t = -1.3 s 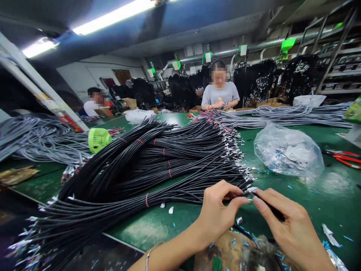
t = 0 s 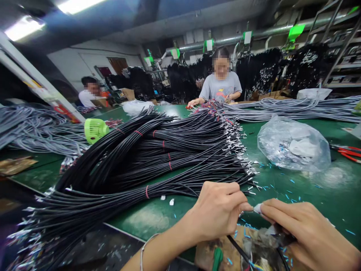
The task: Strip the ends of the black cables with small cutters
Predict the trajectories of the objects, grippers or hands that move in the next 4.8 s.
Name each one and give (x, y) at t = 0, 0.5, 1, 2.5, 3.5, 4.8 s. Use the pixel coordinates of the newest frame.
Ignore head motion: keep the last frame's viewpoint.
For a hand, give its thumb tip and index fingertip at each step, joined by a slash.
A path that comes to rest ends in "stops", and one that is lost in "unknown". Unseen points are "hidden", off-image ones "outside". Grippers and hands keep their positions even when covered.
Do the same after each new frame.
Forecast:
small black cutters: (281, 235) (287, 256) (296, 237) (311, 220) (322, 216) (295, 212)
black cable: (226, 215) (230, 232) (232, 229) (231, 207) (233, 207) (232, 199)
left hand: (248, 203)/(240, 211) (249, 220)/(244, 226) (252, 217)/(246, 224) (253, 196)/(246, 221) (253, 203)/(255, 211) (262, 211)/(247, 211)
right hand: (297, 238)/(265, 228) (281, 245)/(274, 256) (281, 236)/(259, 229) (268, 208)/(265, 198) (274, 196)/(281, 189) (267, 199)/(260, 201)

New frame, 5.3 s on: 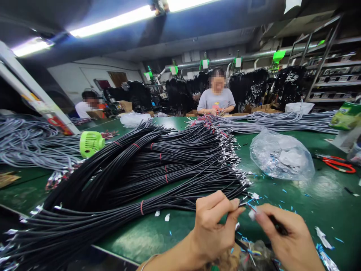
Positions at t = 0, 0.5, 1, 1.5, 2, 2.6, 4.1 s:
small black cutters: (278, 225) (274, 222) (274, 222) (275, 223) (278, 212) (283, 221) (272, 215)
left hand: (237, 206)/(240, 213) (238, 208)/(239, 214) (235, 206)/(240, 211) (237, 195)/(233, 223) (244, 210)/(249, 221) (244, 208)/(247, 218) (245, 200)/(246, 224)
right hand: (253, 215)/(252, 222) (256, 212)/(246, 200) (255, 212)/(245, 202) (257, 214)/(248, 202) (255, 207)/(259, 217) (260, 211)/(261, 214) (260, 209)/(256, 208)

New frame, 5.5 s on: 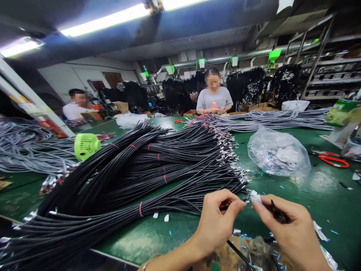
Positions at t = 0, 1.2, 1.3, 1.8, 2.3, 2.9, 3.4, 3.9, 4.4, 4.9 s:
small black cutters: (278, 214) (279, 229) (277, 220) (267, 211) (273, 219) (273, 219) (274, 218) (283, 210) (276, 206) (266, 208)
black cable: (226, 204) (226, 205) (226, 205) (221, 207) (223, 206) (225, 207) (224, 206) (226, 208) (229, 213) (226, 204)
left hand: (242, 201)/(244, 212) (249, 211)/(246, 214) (249, 213)/(248, 212) (235, 201)/(237, 205) (239, 205)/(241, 209) (239, 203)/(240, 209) (237, 199)/(240, 213) (243, 206)/(242, 212) (244, 207)/(244, 214) (243, 203)/(242, 210)
right hand: (253, 205)/(254, 211) (263, 210)/(258, 205) (257, 209)/(253, 208) (254, 207)/(246, 193) (249, 210)/(238, 200) (249, 209)/(237, 201) (251, 207)/(243, 197) (255, 202)/(255, 206) (252, 203)/(256, 209) (250, 201)/(250, 205)

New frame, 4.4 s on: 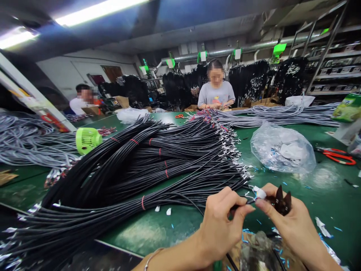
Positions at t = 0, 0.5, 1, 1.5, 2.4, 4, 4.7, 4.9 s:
small black cutters: (281, 203) (271, 204) (304, 195) (274, 204) (284, 203) (327, 188) (297, 207) (297, 209)
black cable: (232, 209) (229, 200) (225, 202) (230, 200) (231, 205) (226, 205) (233, 207) (232, 207)
left hand: (247, 203)/(247, 210) (246, 199)/(246, 206) (246, 200)/(241, 211) (249, 201)/(245, 209) (249, 203)/(246, 214) (243, 194)/(240, 219) (249, 204)/(245, 215) (248, 203)/(244, 214)
right hand: (256, 200)/(260, 205) (254, 198)/(253, 201) (277, 184)/(277, 185) (257, 202)/(254, 204) (255, 197)/(261, 206) (288, 179)/(288, 183) (260, 199)/(260, 191) (261, 199)/(259, 188)

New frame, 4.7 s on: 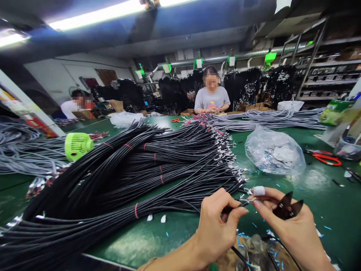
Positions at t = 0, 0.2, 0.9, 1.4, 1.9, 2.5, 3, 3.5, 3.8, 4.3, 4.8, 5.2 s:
small black cutters: (287, 208) (287, 209) (272, 200) (284, 206) (282, 218) (285, 218) (282, 220) (286, 207) (284, 204) (275, 219) (267, 226) (276, 205)
black cable: (227, 210) (227, 210) (228, 210) (224, 206) (226, 208) (225, 207) (226, 208) (224, 208) (224, 208) (228, 211) (222, 213) (219, 211)
left hand: (243, 207)/(240, 217) (242, 205)/(239, 216) (243, 206)/(243, 221) (238, 196)/(237, 217) (240, 199)/(239, 218) (239, 199)/(239, 218) (240, 201)/(239, 216) (240, 201)/(241, 215) (241, 202)/(241, 212) (243, 203)/(242, 219) (235, 189)/(232, 211) (235, 208)/(232, 204)
right hand: (254, 201)/(253, 193) (255, 201)/(253, 191) (252, 209)/(244, 199) (252, 204)/(251, 191) (251, 206)/(249, 190) (255, 203)/(253, 190) (255, 206)/(252, 195) (255, 201)/(252, 186) (252, 199)/(252, 188) (253, 203)/(257, 190) (250, 204)/(246, 191) (256, 192)/(254, 188)

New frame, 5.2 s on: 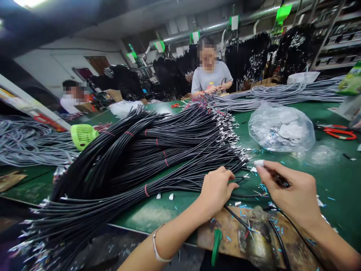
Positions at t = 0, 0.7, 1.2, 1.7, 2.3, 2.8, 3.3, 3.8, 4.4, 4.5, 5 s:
small black cutters: (280, 181) (268, 213) (284, 203) (275, 198) (264, 186) (268, 191) (276, 219) (268, 187) (280, 208) (279, 204) (292, 197)
black cable: hidden (223, 180) (222, 182) (222, 179) (223, 183) (223, 182) (228, 205) (232, 210) (224, 198) (224, 198) (226, 193)
left hand: (238, 185)/(235, 181) (240, 178)/(249, 175) (242, 181)/(240, 183) (233, 169)/(240, 183) (241, 179)/(242, 181) (236, 173)/(241, 189) (243, 192)/(240, 201) (251, 217)/(243, 223) (242, 186)/(237, 208) (245, 188)/(239, 208) (241, 185)/(242, 193)
right hand: (259, 169)/(257, 166) (246, 197)/(241, 191) (260, 185)/(255, 181) (254, 185)/(250, 178) (249, 183)/(243, 175) (252, 183)/(246, 179) (276, 203)/(261, 207) (251, 189)/(256, 198) (259, 196)/(248, 192) (256, 192)/(250, 192) (262, 187)/(266, 198)

